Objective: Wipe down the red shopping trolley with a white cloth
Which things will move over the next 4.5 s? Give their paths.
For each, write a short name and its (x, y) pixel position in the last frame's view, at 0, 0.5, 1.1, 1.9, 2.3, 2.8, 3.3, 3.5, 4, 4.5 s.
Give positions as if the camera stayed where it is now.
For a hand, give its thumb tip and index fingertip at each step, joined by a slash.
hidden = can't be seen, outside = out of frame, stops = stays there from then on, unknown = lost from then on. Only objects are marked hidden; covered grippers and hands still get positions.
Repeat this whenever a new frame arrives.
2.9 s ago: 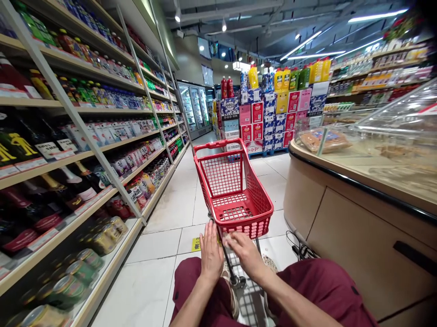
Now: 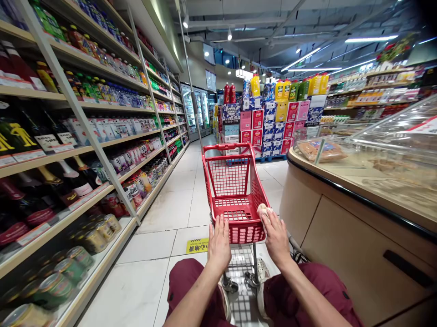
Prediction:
white cloth: (262, 210) (238, 215) (255, 211) (242, 212) (237, 213) (243, 210) (248, 209) (223, 213) (222, 213) (264, 208)
left hand: (220, 243)/(227, 219) (220, 247)/(228, 222) (221, 247)/(227, 221) (221, 246)/(227, 221) (222, 246)/(224, 219) (219, 246)/(221, 220) (215, 244)/(215, 218) (211, 242)/(213, 218) (206, 240)/(206, 217) (220, 241)/(225, 218)
right hand: (263, 229)/(254, 212) (255, 232)/(243, 216) (259, 229)/(251, 212) (255, 229)/(245, 213) (252, 229)/(241, 213) (254, 228)/(242, 212) (252, 225)/(241, 209) (234, 229)/(222, 215) (234, 228)/(222, 216) (264, 228)/(258, 211)

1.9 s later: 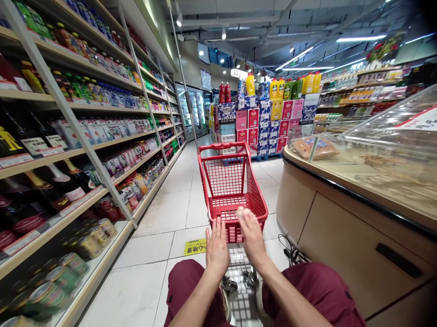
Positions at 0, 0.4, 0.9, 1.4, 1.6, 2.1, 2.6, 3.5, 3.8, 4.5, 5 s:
white cloth: (240, 212) (235, 213) (241, 210) (246, 209) (221, 213) (220, 214) (262, 207) (242, 213) (251, 208) (252, 208) (243, 211)
left hand: (220, 246)/(225, 221) (220, 246)/(222, 220) (217, 246)/(219, 220) (213, 245)/(213, 219) (210, 243)/(211, 219) (205, 241)/(204, 218) (219, 242)/(223, 219) (226, 242)/(232, 221) (230, 242)/(236, 220) (226, 240)/(229, 217) (222, 242)/(227, 219)
right hand: (253, 229)/(243, 213) (250, 229)/(239, 213) (252, 228)/(240, 212) (250, 225)/(239, 209) (233, 229)/(220, 215) (233, 229)/(220, 217) (262, 228)/(256, 211) (255, 232)/(245, 216) (256, 226)/(249, 209) (256, 226)/(248, 209) (254, 228)/(245, 213)

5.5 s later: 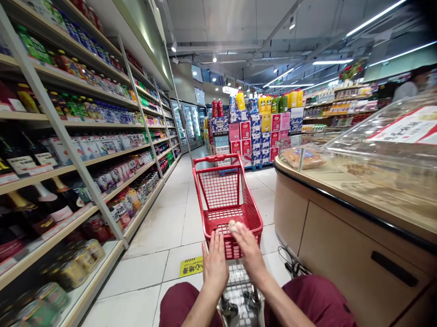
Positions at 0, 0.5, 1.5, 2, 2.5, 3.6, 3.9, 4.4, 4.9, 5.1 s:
red shopping trolley: (225, 213) (224, 211) (226, 209) (220, 214) (216, 220) (216, 225) stops
white cloth: (232, 225) (254, 219) (257, 220) (253, 223) (255, 217) (214, 215) (180, 214) (212, 213) (241, 212) (251, 211)
left hand: (217, 261)/(222, 235) (213, 261)/(214, 233) (243, 257)/(246, 234) (235, 242)/(235, 220) (220, 241)/(220, 217) (192, 244)/(196, 220) (164, 244)/(170, 219) (203, 237)/(201, 216) (221, 229)/(217, 211) (209, 238)/(205, 217)
right hand: (247, 242)/(235, 228) (255, 240)/(247, 221) (267, 233)/(256, 219) (266, 243)/(253, 225) (268, 238)/(255, 217) (230, 235)/(216, 218) (191, 233)/(179, 216) unknown

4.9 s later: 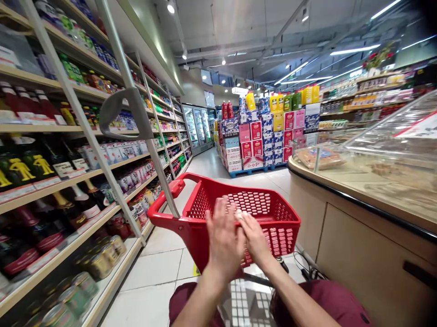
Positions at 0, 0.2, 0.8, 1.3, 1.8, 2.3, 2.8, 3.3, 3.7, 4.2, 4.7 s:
white cloth: (253, 214) (264, 214) (295, 215) (263, 215) (248, 217) (250, 218) (200, 218) (186, 238) (184, 241) (195, 257) (212, 251)
left hand: (234, 230)/(230, 212) (222, 238)/(218, 218) (246, 246)/(244, 223) (244, 243)/(243, 221) (222, 243)/(220, 221) (200, 241)/(198, 219) (179, 247)/(176, 224) (173, 257)/(171, 234) (172, 263)/(171, 237) (178, 265)/(178, 240) (194, 262)/(195, 235)

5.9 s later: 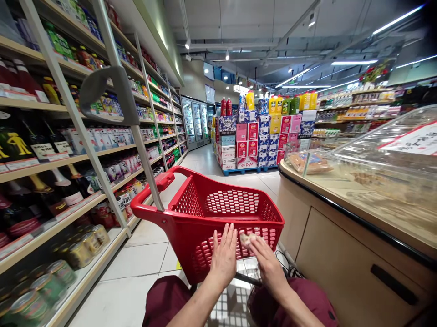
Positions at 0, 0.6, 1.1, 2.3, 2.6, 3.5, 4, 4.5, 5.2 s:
white cloth: (247, 239) (274, 220) (283, 229) (241, 223) (231, 225) (205, 223) (191, 241) (163, 241) (188, 228)
left hand: (228, 252)/(237, 230) (242, 248)/(250, 227) (245, 249)/(253, 229) (219, 253)/(225, 230) (211, 251)/(216, 230) (187, 257)/(194, 231) (166, 257)/(169, 231) (153, 258)/(151, 233) (169, 253)/(168, 228)
right hand: (260, 252)/(248, 240) (287, 244)/(274, 229) (294, 248)/(280, 231) (251, 246)/(242, 233) (242, 249)/(232, 235) (217, 247)/(205, 236) (202, 251)/(187, 243) (174, 253)/(158, 244) (196, 246)/(183, 236)

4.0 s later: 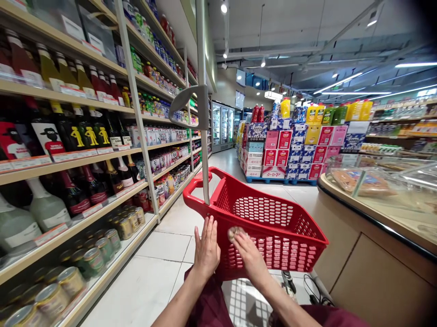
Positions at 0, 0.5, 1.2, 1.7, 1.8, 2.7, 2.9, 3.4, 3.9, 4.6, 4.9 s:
white cloth: (234, 233) (212, 227) (231, 221) (253, 242) (261, 230) (310, 234) (307, 258) (330, 250) (305, 227) (283, 224) (316, 231)
left hand: (211, 243)/(216, 220) (199, 241)/(200, 219) (213, 239)/(215, 217) (239, 244)/(243, 222) (243, 245)/(248, 223) (284, 253)/(291, 235) (291, 255)/(298, 237) (279, 245)/(286, 226) (259, 239)/(263, 221) (258, 241)/(262, 222) (257, 243)/(262, 222)
right hand: (244, 245)/(232, 234) (221, 239)/(210, 228) (238, 239)/(227, 228) (264, 254)/(252, 242) (272, 252)/(261, 238) (320, 261)/(308, 245) (323, 270)/(308, 254) (342, 270)/(329, 248) (315, 245)/(304, 226) (295, 235)/(282, 224) (319, 241)/(306, 229)

